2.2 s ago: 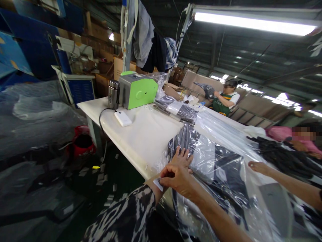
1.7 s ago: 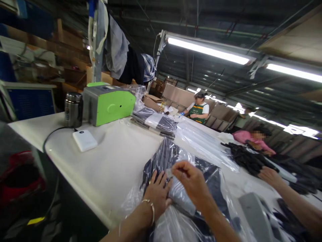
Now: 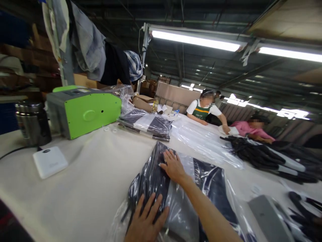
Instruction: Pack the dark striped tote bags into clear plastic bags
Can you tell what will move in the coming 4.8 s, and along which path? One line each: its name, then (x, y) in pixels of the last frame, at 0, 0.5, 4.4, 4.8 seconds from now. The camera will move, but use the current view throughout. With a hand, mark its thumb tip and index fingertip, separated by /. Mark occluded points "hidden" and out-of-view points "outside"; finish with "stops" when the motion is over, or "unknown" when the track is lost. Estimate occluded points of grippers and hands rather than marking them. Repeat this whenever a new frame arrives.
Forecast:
dark striped tote bags in clear plastic bag: (179, 198) (179, 198) (187, 239) outside
left hand: (162, 229)/(169, 209) (154, 239)/(157, 206) unknown
right hand: (163, 163)/(164, 154) (196, 230)/(197, 201) unknown

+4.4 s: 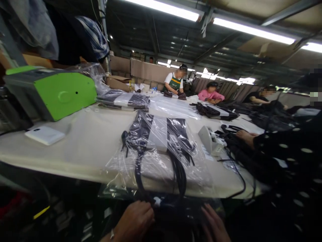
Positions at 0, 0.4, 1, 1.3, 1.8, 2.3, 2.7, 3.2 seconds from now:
left hand: (153, 216)/(150, 222) (131, 161)/(131, 150) (133, 142)/(130, 133) (137, 140)/(137, 133) (134, 139)/(132, 132) (134, 139)/(132, 132) (135, 140)/(133, 132) (132, 133)/(123, 129)
right hand: (206, 223)/(202, 206) (196, 167)/(196, 152) (172, 147)/(175, 139) (169, 142)/(172, 136) (186, 138)/(189, 135) (187, 141)/(186, 136) (190, 144)/(186, 137) (169, 134)/(174, 129)

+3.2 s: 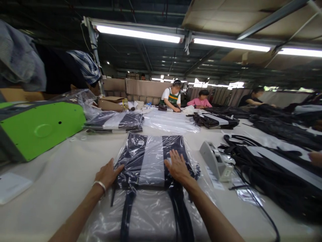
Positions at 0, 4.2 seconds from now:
left hand: (122, 164)/(112, 158) outside
right hand: (166, 160)/(171, 152) outside

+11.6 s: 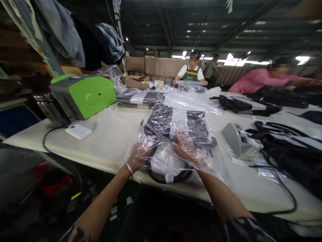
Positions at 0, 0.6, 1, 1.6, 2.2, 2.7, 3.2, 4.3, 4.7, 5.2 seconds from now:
left hand: (150, 151)/(150, 144) (155, 152)/(151, 141) (157, 167)/(156, 153) (174, 176)/(175, 161) (169, 147)/(173, 156) (146, 173)/(147, 177) (133, 154)/(134, 148) (116, 154)/(115, 151) (119, 153)/(119, 148) (120, 151)/(120, 145)
right hand: (175, 144)/(178, 134) (176, 133)/(177, 125) unknown

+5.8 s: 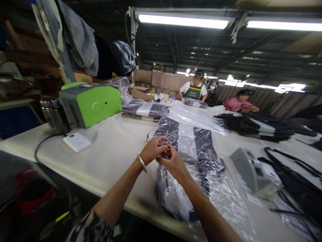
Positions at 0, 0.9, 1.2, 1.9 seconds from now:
left hand: (167, 146)/(167, 141) (146, 145)/(153, 144) (149, 143)/(150, 144) (154, 148)/(152, 146)
right hand: (158, 158)/(161, 146) (165, 159)/(160, 158) (159, 162)/(167, 146) (165, 149)/(165, 148)

